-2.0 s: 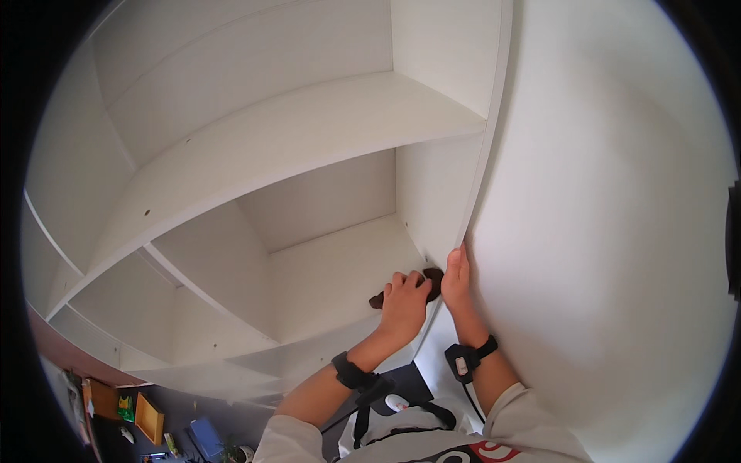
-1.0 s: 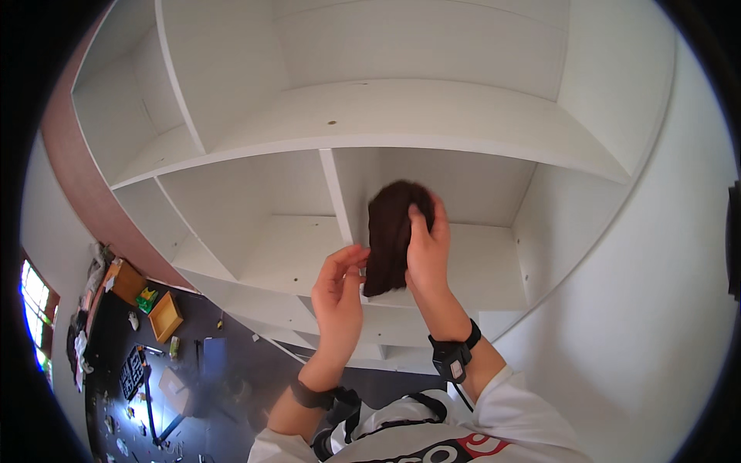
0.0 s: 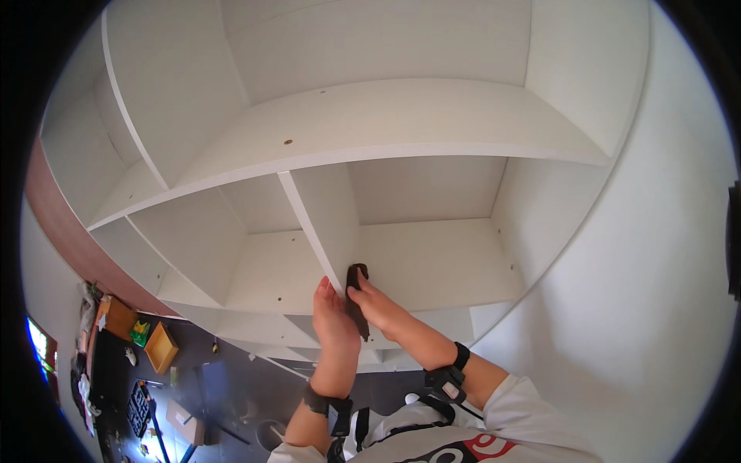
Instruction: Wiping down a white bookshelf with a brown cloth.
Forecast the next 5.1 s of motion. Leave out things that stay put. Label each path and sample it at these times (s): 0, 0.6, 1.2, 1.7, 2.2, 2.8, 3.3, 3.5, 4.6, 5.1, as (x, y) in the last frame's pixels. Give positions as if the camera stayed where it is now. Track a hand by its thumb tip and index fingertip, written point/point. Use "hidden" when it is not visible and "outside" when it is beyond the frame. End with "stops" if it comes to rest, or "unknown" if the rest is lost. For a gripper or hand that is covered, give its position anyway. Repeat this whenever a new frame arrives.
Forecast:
dark brown cloth: (355, 292) (365, 263) (359, 227) (341, 176) (350, 270) (357, 342) (293, 301) (315, 289) (343, 259) (346, 239)
left hand: (320, 288)/(328, 275) (326, 284)/(335, 273) (316, 271)/(322, 262) (330, 279)/(337, 269) (329, 299)/(339, 288) (362, 351)/(347, 319) (282, 299)/(272, 282) (317, 305)/(316, 283) (350, 278)/(356, 257) (357, 259)/(361, 243)
right hand: (347, 287)/(357, 270) (356, 230)/(345, 237) (352, 191)/(345, 187) (338, 140)/(331, 134) (347, 293)/(349, 260) (368, 330)/(357, 311) (331, 341)/(323, 323) (334, 350)/(328, 345) (370, 280)/(369, 261) (352, 278)/(382, 248)

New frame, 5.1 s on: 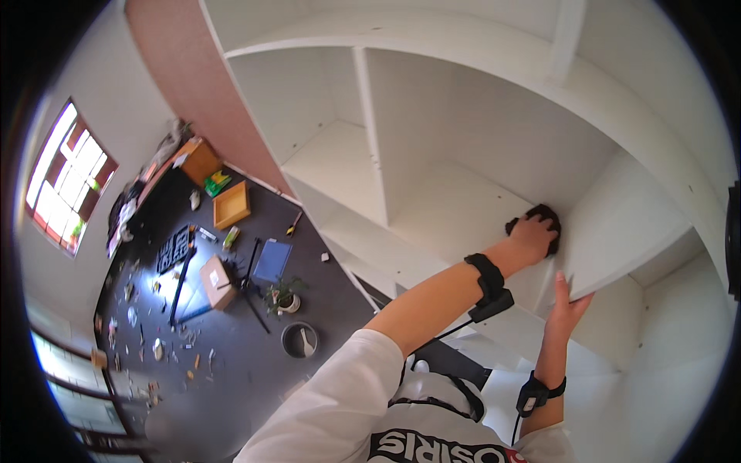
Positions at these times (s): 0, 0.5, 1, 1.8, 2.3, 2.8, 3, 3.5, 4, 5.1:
dark brown cloth: (540, 223) (480, 245) (499, 234) (427, 208) (522, 258) (488, 205) (451, 191) (474, 217) (521, 226) (465, 187)
left hand: (542, 249)/(550, 236) (479, 284)/(491, 269) (498, 275)/(512, 250) (437, 247)/(442, 215) (518, 310)/(537, 275) (484, 248)/(494, 223) (461, 232)/(461, 210) (468, 272)/(475, 238) (510, 271)/(527, 246) (464, 243)/(459, 204)
right hand: (556, 277)/(586, 263) (486, 283)/(486, 254) (507, 243)/(511, 233) (440, 212)/(446, 204) (528, 262)/(535, 267) (473, 211)/(483, 213) (441, 199)/(449, 202) (464, 219)/(486, 225) (510, 224)/(531, 234) (450, 191)/(464, 177)

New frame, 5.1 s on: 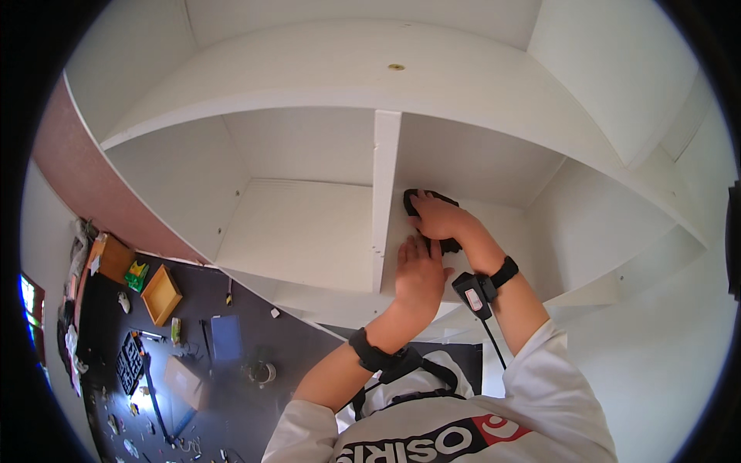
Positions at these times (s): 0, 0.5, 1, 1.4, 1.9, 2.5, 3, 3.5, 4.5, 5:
dark brown cloth: (424, 211) (408, 240) (406, 293) (447, 284) (505, 264) (511, 221) (518, 221) (530, 266) (630, 225) (559, 239)
left hand: (448, 270)/(430, 235) (425, 301)/(415, 267) (434, 337)/(425, 310) (474, 307)/(466, 277) (502, 225)/(506, 206) (510, 227)/(503, 204) (526, 228)/(512, 200) (533, 271)/(530, 244) (621, 227)/(646, 213) (561, 245)/(564, 220)
right hand: (411, 221)/(417, 199) (408, 252)/(394, 222) (425, 292)/(394, 288) (466, 278)/(453, 266) (527, 283)/(529, 257) (521, 305)/(515, 287) (529, 306)/(529, 299) (539, 304)/(558, 271) (542, 300)/(553, 296) (540, 298)/(548, 296)

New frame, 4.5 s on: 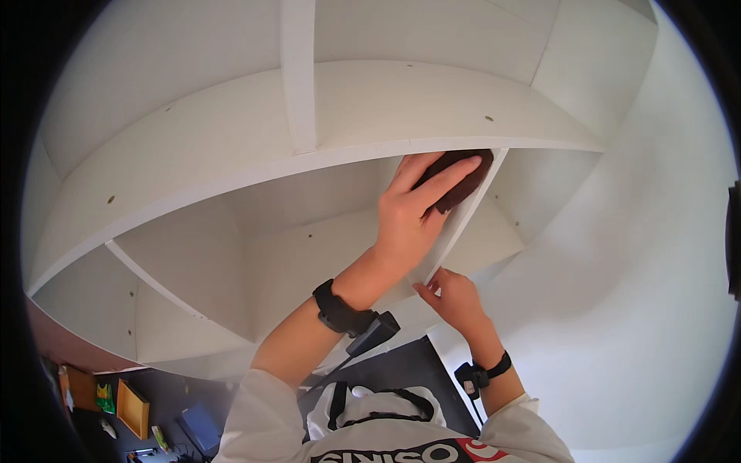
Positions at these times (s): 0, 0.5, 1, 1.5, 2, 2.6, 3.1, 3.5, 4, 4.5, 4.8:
dark brown cloth: (455, 179) (404, 225) (431, 164) (390, 182) (381, 219) (294, 282) (179, 234) (256, 296) (194, 228) (235, 243) (248, 266)
left hand: (449, 185)/(468, 157) (409, 228)/(402, 203) (435, 148)/(430, 137) (385, 165)/(377, 158) (379, 206)/(372, 197) (266, 285)/(277, 268) (192, 297)/(190, 276) (205, 305)/(200, 284) (206, 307)/(206, 290) (205, 308)/(206, 292) (201, 312)/(207, 300)
right hand: (418, 288)/(431, 279) (418, 286)/(429, 280) (419, 285)/(430, 283) (417, 286)/(428, 278) (429, 296)/(440, 290) (281, 271)/(279, 249) (197, 223)/(174, 186) (251, 283)/(255, 264) (190, 188)/(195, 173) (234, 229)/(243, 217) (245, 252)/(253, 242)

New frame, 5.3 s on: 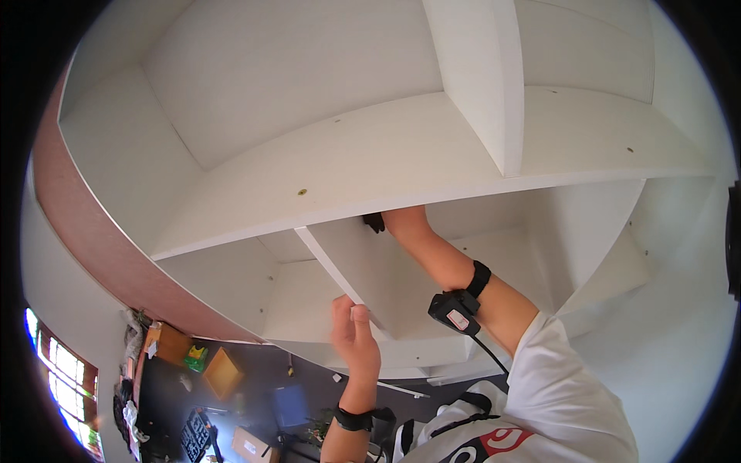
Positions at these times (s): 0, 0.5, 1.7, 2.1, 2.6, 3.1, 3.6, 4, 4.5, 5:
dark brown cloth: (374, 221) (395, 244) (383, 262) (352, 257) (398, 324) (393, 342) (337, 328) (358, 316) (379, 290) (384, 247)
left hand: (358, 304)/(362, 295) (355, 301)/(361, 293) (366, 342)/(371, 337) (356, 358)/(363, 356) (368, 365)/(375, 362) (367, 365)/(373, 359) (341, 332)/(331, 309) (369, 330)/(379, 320) (371, 296)/(383, 295) (378, 247)/(389, 247)
right hand: (376, 186)/(375, 177) (399, 227)/(401, 215) (381, 250)/(394, 226) (335, 243)/(361, 223) (394, 327)/(403, 321) (388, 358)/(388, 345) (343, 336)/(346, 319) (394, 329)/(407, 309) (387, 317)/(401, 305) (388, 319)/(403, 306)

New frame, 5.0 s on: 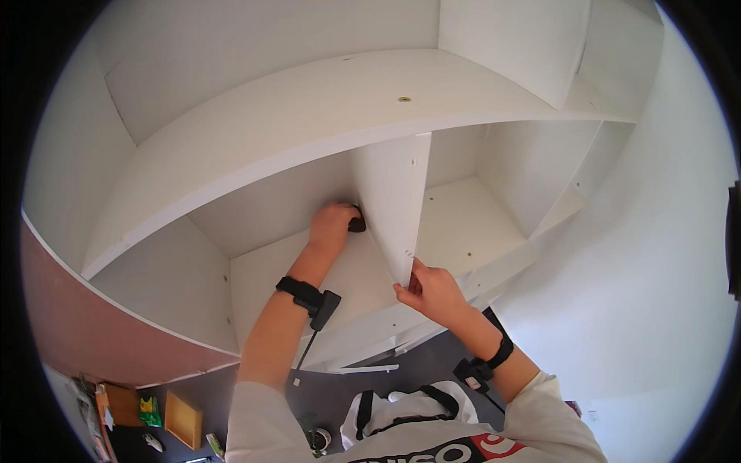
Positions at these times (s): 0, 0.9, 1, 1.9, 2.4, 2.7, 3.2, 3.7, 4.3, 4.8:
dark brown cloth: (352, 219) (338, 307) (334, 307) (323, 233) (307, 313) (305, 319) (287, 271) (269, 263) (269, 340) (256, 297)
left hand: (345, 220)/(357, 218) (359, 318)/(368, 302) (359, 317)/(368, 302) (324, 239)/(332, 225) (323, 318)/(331, 302) (322, 324)/(330, 306) (290, 273)/(298, 259) (273, 265)/(278, 248) (280, 346)/(283, 328) (259, 299)/(263, 282)
right hand: (397, 288)/(407, 271) (396, 285)/(406, 274) (396, 285)/(408, 276) (395, 284)/(407, 274) (396, 284)/(408, 277) (399, 296)/(414, 292) (348, 297)/(351, 287) (343, 291)/(342, 275) stops

